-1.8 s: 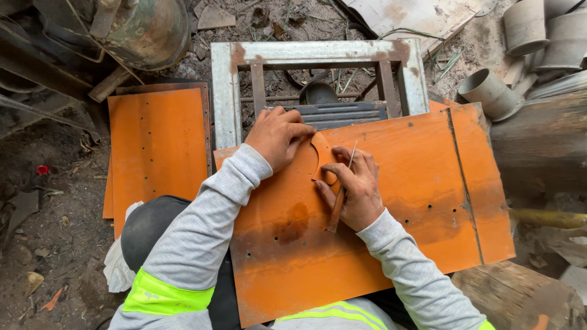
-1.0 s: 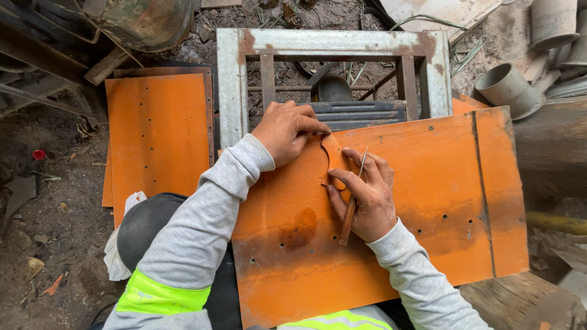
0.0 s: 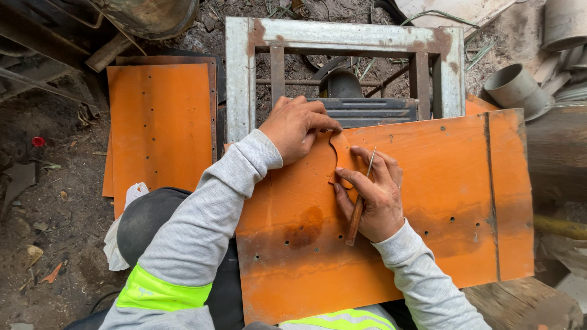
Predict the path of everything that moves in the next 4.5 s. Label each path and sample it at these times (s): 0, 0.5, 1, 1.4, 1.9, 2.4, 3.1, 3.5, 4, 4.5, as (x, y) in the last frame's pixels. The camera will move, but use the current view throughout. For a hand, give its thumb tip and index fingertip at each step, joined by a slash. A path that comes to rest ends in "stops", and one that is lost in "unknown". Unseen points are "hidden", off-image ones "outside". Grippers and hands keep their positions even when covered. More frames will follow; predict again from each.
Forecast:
wooden-handled scriber: (359, 204) (359, 205) (359, 205) (359, 205) (360, 203) (360, 205) (397, 151) (392, 151) (386, 156) (394, 198)
left hand: (310, 131)/(336, 130) (328, 138)/(337, 131) (326, 135)/(337, 130) (318, 132)/(337, 130) (314, 138)/(336, 127) (334, 175)/(339, 154) (338, 186)/(336, 163) (339, 187)/(337, 162) (339, 187)/(338, 161) (337, 187)/(339, 156)
right hand: (340, 187)/(339, 171) (339, 187)/(340, 171) (338, 187)/(339, 171) (338, 188)/(339, 172) (338, 188)/(340, 172) (339, 188)/(341, 174) (367, 136)/(361, 135) (361, 136)/(355, 135) (363, 140)/(356, 140) (373, 174)/(365, 171)

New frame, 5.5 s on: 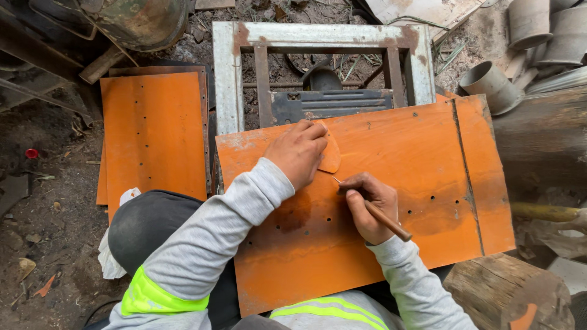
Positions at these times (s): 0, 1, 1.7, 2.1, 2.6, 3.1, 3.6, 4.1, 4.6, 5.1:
small curved orange template: (330, 150) (332, 146) (320, 130) (322, 132) (318, 126) (321, 126) (325, 140) (322, 131) (323, 133) (324, 144)
wooden-handled scriber: (374, 212) (367, 196) (405, 125) (333, 79) (326, 75) (350, 73) (366, 115) (345, 117) (342, 117) (340, 101)
left hand: (319, 158)/(322, 145) (319, 160)/(323, 140) (329, 163)/(328, 142) (332, 164)/(327, 147) (332, 162)/(327, 146) (333, 159)/(329, 140) (319, 158)/(314, 109) (318, 163)/(313, 114) stops
right hand: (352, 191)/(344, 186) (345, 180)/(341, 175) (367, 126)/(363, 128) (315, 100)/(319, 107) (310, 103)/(315, 105) (327, 92)/(329, 98) (339, 134)/(338, 132) (324, 142)/(325, 141) (321, 143)/(323, 145) (324, 124)/(325, 124)

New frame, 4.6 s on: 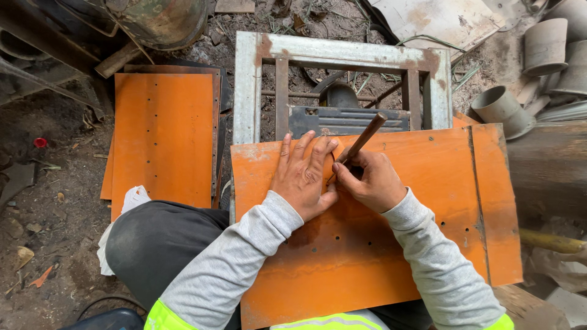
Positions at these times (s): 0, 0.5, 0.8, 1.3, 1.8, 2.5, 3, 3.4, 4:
large orange metal sheet: (378, 227) (378, 227) (378, 227) (378, 227) (378, 227) (376, 220) (349, 221) (368, 220) (368, 220)
small curved orange template: (339, 158) (340, 169) (340, 170) (342, 169) (342, 199) (337, 217) (320, 212) (327, 186) (332, 185)
wooden-handled scriber: (360, 142) (359, 127) (372, 157) (414, 197) (417, 202) (366, 256) (368, 240) (332, 221) (337, 213)
left hand: (332, 189)/(331, 138) (334, 190)/(328, 137) (333, 189)/(323, 137) (335, 194)/(336, 148) (340, 231)/(345, 214) (241, 254)/(211, 229) (204, 248)/(188, 222) (291, 170)/(297, 156) (265, 251)/(282, 234)
right hand: (336, 167)/(338, 169) (341, 148)/(342, 148) (343, 155)/(338, 148) (399, 170)/(391, 161) (399, 176)/(392, 169) (347, 236)/(351, 212) (347, 221)/(359, 191) (338, 204)/(337, 175) (339, 194)/(347, 171)

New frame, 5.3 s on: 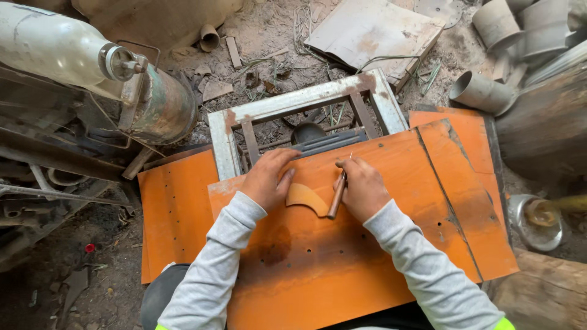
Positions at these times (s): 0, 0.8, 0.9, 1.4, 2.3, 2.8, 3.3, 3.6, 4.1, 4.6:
small curved orange template: (308, 198) (321, 169) (319, 170) (325, 177) stops
wooden-handled scriber: (340, 190) (331, 192) (338, 190) (358, 207) (355, 210) stops
left hand: (292, 171)/(295, 155) (279, 175)/(282, 163) (290, 174)/(295, 161) (305, 172)/(310, 165) (295, 168)/(299, 162) (302, 171)/(306, 166) stops
right hand: (338, 178)/(339, 162) (319, 177)/(334, 169) (324, 172)/(333, 167) (335, 201)/(331, 182) (330, 204)/(330, 189) (329, 203)/(329, 188) stops

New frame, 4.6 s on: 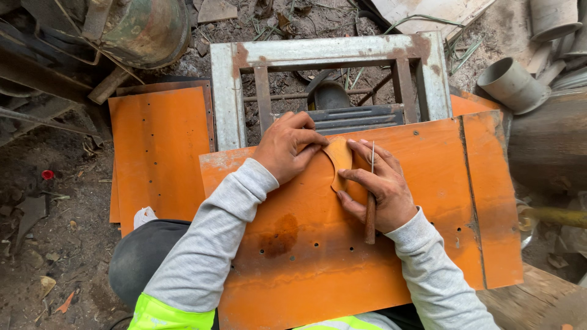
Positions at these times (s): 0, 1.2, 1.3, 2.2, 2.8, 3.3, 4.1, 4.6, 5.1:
wooden-handled scriber: (371, 202) (370, 201) (370, 201) (369, 201) (368, 200) (411, 163) (395, 136) (389, 157) (386, 219)
left hand: (317, 147)/(323, 140) (318, 150)/(323, 144) (318, 150)/(323, 144) (307, 155)/(318, 145) (329, 187)/(332, 158) (335, 190)/(332, 161) stops
right hand: (342, 194)/(343, 173) (342, 194)/(342, 174) (341, 194)/(342, 175) (341, 196)/(343, 175) (340, 194)/(342, 173) (381, 139)/(368, 132) (363, 132)/(354, 134) (365, 143)/(355, 144) (365, 194)/(357, 192)

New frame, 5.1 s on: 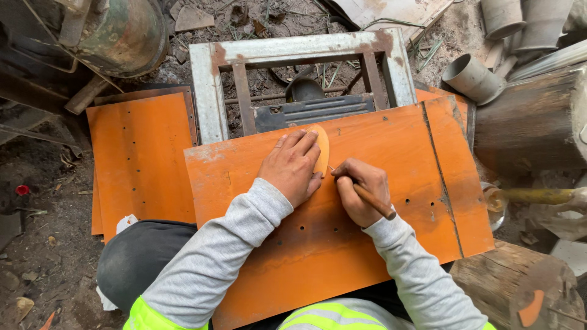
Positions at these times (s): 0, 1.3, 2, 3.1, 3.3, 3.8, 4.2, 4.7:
small curved orange template: (321, 150) (319, 148) (317, 140) (315, 138) (316, 140) (319, 146) (316, 143) (313, 145)
wooden-handled scriber: (366, 196) (354, 207) (386, 149) (350, 86) (384, 83) (347, 129) (338, 126) (326, 117)
left hand: (318, 176)/(315, 147) (310, 164)/(308, 154) (316, 168)/(313, 150) (320, 171)/(313, 154) (320, 170)/(315, 152) (318, 177)/(309, 127) (317, 174)/(304, 127) (319, 176)/(302, 128)
right hand: (345, 175)/(338, 173) (331, 186)/(326, 182) (351, 144)/(346, 140) (322, 110)/(326, 111) (351, 99)/(350, 105) (328, 149)/(326, 151) (319, 148)/(320, 151) (313, 142)/(317, 142)

